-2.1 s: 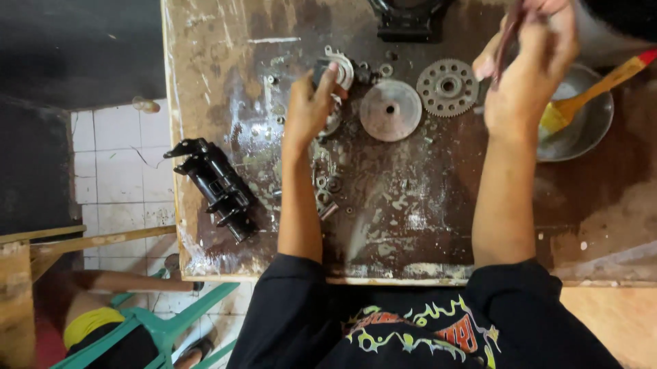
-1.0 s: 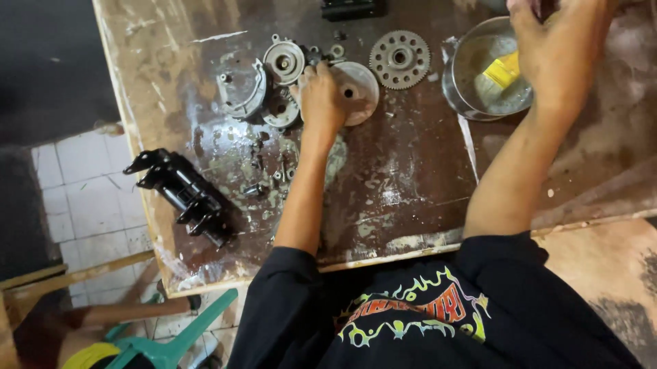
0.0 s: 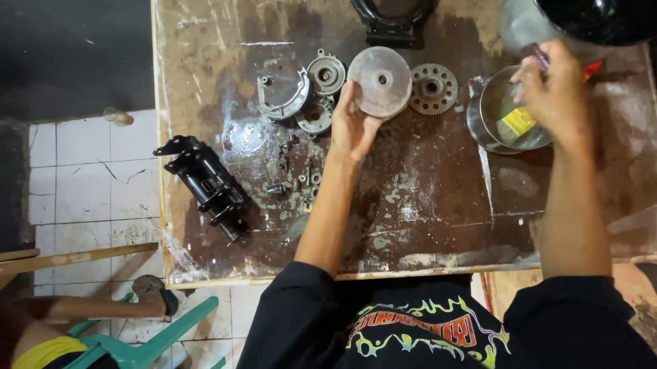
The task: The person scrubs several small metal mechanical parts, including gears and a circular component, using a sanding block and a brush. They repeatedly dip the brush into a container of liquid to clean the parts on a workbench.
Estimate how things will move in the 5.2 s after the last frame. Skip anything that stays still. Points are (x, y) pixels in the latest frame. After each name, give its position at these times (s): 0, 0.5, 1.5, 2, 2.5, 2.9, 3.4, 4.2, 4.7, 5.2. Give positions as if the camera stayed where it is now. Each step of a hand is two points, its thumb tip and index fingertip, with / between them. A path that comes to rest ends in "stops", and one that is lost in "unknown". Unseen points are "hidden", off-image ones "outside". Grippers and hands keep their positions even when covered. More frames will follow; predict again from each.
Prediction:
round metal pulley disc with fins: (380, 82) (359, 83) (360, 51) (351, 52) (358, 45) (359, 54) (369, 69) (355, 74) (355, 59) (347, 64)
reddish-brown sanding block: (538, 58) (369, 81) hidden hidden (383, 20) (383, 33) (384, 33) (355, 74) (338, 97) (348, 76)
left hand: (348, 80)/(367, 68) (334, 87)/(361, 61) (329, 51)/(344, 14) (322, 45)/(346, 7) (331, 46)/(349, 1) (330, 45)/(352, 5) (338, 48)/(386, 27) (337, 47)/(368, 21) (314, 41)/(351, 17) (314, 46)/(349, 21)
right hand: (515, 62)/(517, 62) (372, 104)/(358, 86) (343, 98)/(348, 49) (354, 80)/(351, 35) (381, 64)/(380, 17) (386, 64)/(390, 12) (373, 65)/(377, 19) (367, 88)/(357, 54) (359, 111)/(347, 92) (356, 93)/(353, 54)

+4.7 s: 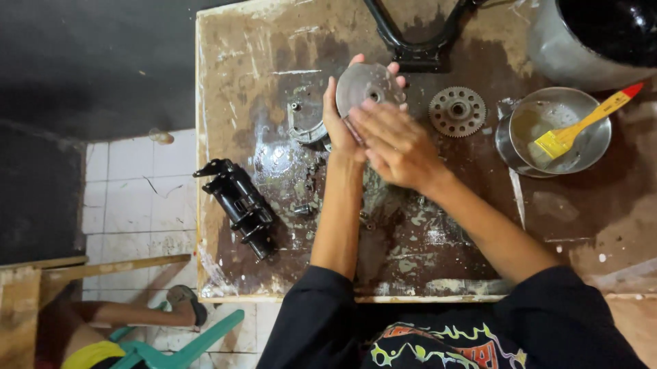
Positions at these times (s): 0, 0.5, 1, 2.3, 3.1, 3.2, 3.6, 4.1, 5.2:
round metal pulley disc with fins: (369, 95) (361, 100) (368, 102) (400, 84) (386, 100) (380, 105) (398, 98) (375, 79) (401, 83)
reddish-brown sanding block: (354, 128) (363, 110) (372, 89) hidden hidden hidden hidden hidden (440, 61)
left hand: (334, 80)/(366, 59) (334, 84)/(366, 61) (343, 86)/(377, 61) (341, 94)/(373, 114) (335, 92)/(362, 114) (336, 91)/(358, 125) (339, 86)/(379, 86) (373, 74)/(377, 72) (394, 84)/(383, 77)
right hand: (373, 141)/(363, 124) (371, 125)/(368, 91) (363, 115)/(364, 73) (381, 113)/(377, 76) (375, 116)/(371, 81) (382, 109)/(380, 72) (368, 132)/(360, 103) (379, 109)/(400, 64) (434, 81)/(454, 41)

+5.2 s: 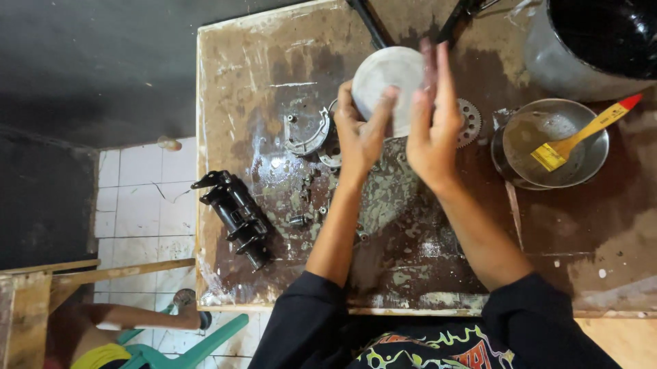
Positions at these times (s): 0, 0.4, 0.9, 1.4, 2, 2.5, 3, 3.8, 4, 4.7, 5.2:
round metal pulley disc with fins: (393, 91) (380, 80) (370, 90) (373, 112) (373, 118) (382, 127) (364, 112) (371, 140) (365, 127) (367, 135) (361, 137)
reddish-brown sanding block: (428, 70) hidden hidden hidden hidden hidden hidden (366, 123) (396, 118) (378, 144) (451, 126)
left hand: (386, 93)/(376, 86) (339, 88)/(373, 70) (332, 100)/(374, 75) (342, 101)/(373, 65) (346, 101)/(382, 81) (363, 110)/(386, 82) (322, 105)/(358, 77) (347, 126)/(377, 111) (338, 119)/(361, 112) (328, 129)/(375, 107) (328, 122)/(365, 103)
right hand: (423, 89)/(441, 50) (396, 106)/(387, 72) (373, 127)/(359, 96) (384, 122)/(376, 88) (368, 134)/(361, 102) (387, 123)/(380, 88) (372, 148)/(360, 118) (373, 142)/(367, 110) (404, 141)/(398, 118) (381, 165)/(378, 143) (447, 138)/(443, 124)

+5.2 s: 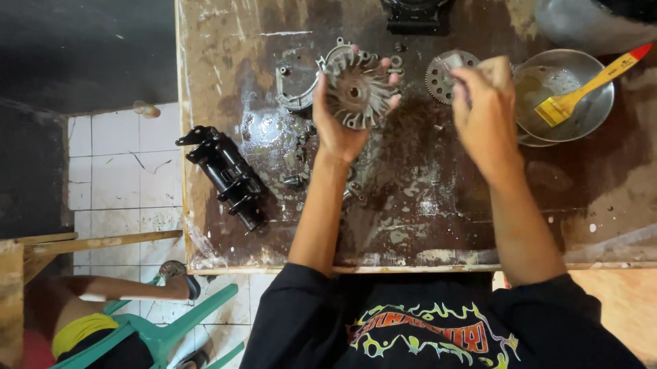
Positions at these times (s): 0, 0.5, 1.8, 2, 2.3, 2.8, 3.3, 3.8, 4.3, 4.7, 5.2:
round metal pulley disc with fins: (357, 90) (363, 92) (352, 91) (354, 92) (354, 87) (354, 84) (352, 76) (345, 79) (364, 82) (371, 82) (372, 84)
reddish-brown sanding block: (458, 78) (462, 83) (447, 106) stops
yellow paintbrush with red tip: (587, 87) (587, 87) (587, 87) (576, 82) (569, 82) (622, 108) (587, 86) (646, 78) (567, 103) (401, 106) (409, 87)
left hand: (319, 72)/(362, 49) (330, 79)/(368, 46) (309, 79)/(362, 54) (314, 78)/(366, 54) (312, 72)/(367, 52) (312, 67)/(369, 47) (307, 65)/(362, 37) (301, 74)/(351, 41) (319, 73)/(361, 37) (332, 72)/(369, 38) (333, 72)/(370, 43)
right hand: (452, 92)/(448, 75) (458, 107)/(463, 78) (584, 93)/(615, 82) (568, 90)/(604, 90) (570, 97)/(586, 92) (611, 103)/(609, 103) (559, 103)/(567, 95) (616, 92)/(626, 83) (547, 96)/(559, 80) (381, 106)/(378, 93) (390, 79)/(390, 62)

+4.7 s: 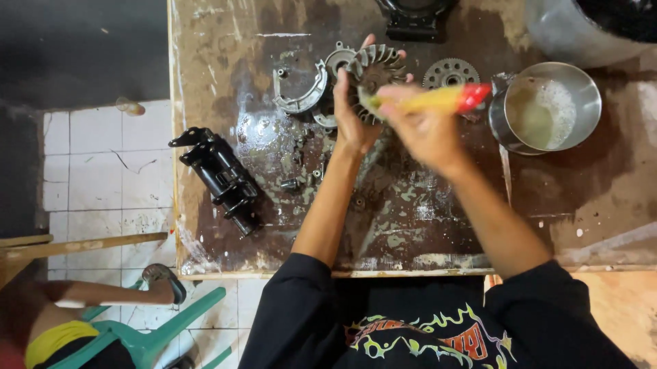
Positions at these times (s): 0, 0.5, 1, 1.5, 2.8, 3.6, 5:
round metal pulley disc with fins: (377, 80) (376, 83) (374, 75) (373, 74) (375, 74) (375, 74) (384, 69)
yellow paintbrush with red tip: (423, 100) (436, 79) (416, 93) (408, 84) (424, 78) (416, 94) (427, 75)
left hand: (340, 68)/(375, 36) (339, 68)/(375, 41) (337, 62)/(373, 33) (336, 63)/(377, 48) (338, 61)/(379, 54) (338, 66)/(386, 59) (344, 52)/(397, 49)
right hand: (388, 104)/(386, 90) (398, 77)/(399, 60) (394, 83)/(393, 69) (379, 89)/(375, 79) (397, 73)/(397, 61) (382, 93)/(379, 80) (396, 68)/(396, 50)

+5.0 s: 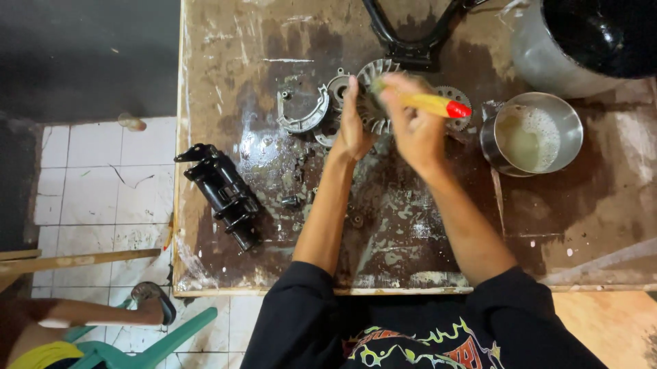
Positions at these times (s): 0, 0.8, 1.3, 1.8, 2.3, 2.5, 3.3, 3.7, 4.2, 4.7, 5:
round metal pulley disc with fins: (381, 94) (368, 96) (369, 102) (367, 94) (367, 99) (365, 98) (343, 92) (351, 94) (345, 95) (358, 100) (359, 97)
yellow paintbrush with red tip: (421, 100) (400, 121) (420, 125) (392, 141) (437, 102) (465, 93) (437, 111) (431, 98) (436, 127) (428, 130) (446, 98)
left hand: (345, 78)/(392, 77) (334, 84)/(376, 82) (339, 88)/(376, 86) (327, 84)/(375, 81) (332, 87)/(371, 71) (331, 87)/(370, 72) (309, 88)/(337, 51) (325, 101)/(339, 53) (309, 92)/(336, 58) (328, 91)/(360, 64) (330, 92)/(364, 68)
right hand: (392, 93)/(393, 78) (371, 120)/(365, 109) (394, 109)/(393, 96) (372, 121)/(372, 106) (397, 105)/(395, 92) (429, 80)/(432, 66) (397, 111)/(397, 104) (404, 89)/(401, 88) (401, 118)/(397, 113) (399, 111)/(394, 107) (409, 88)/(404, 86)

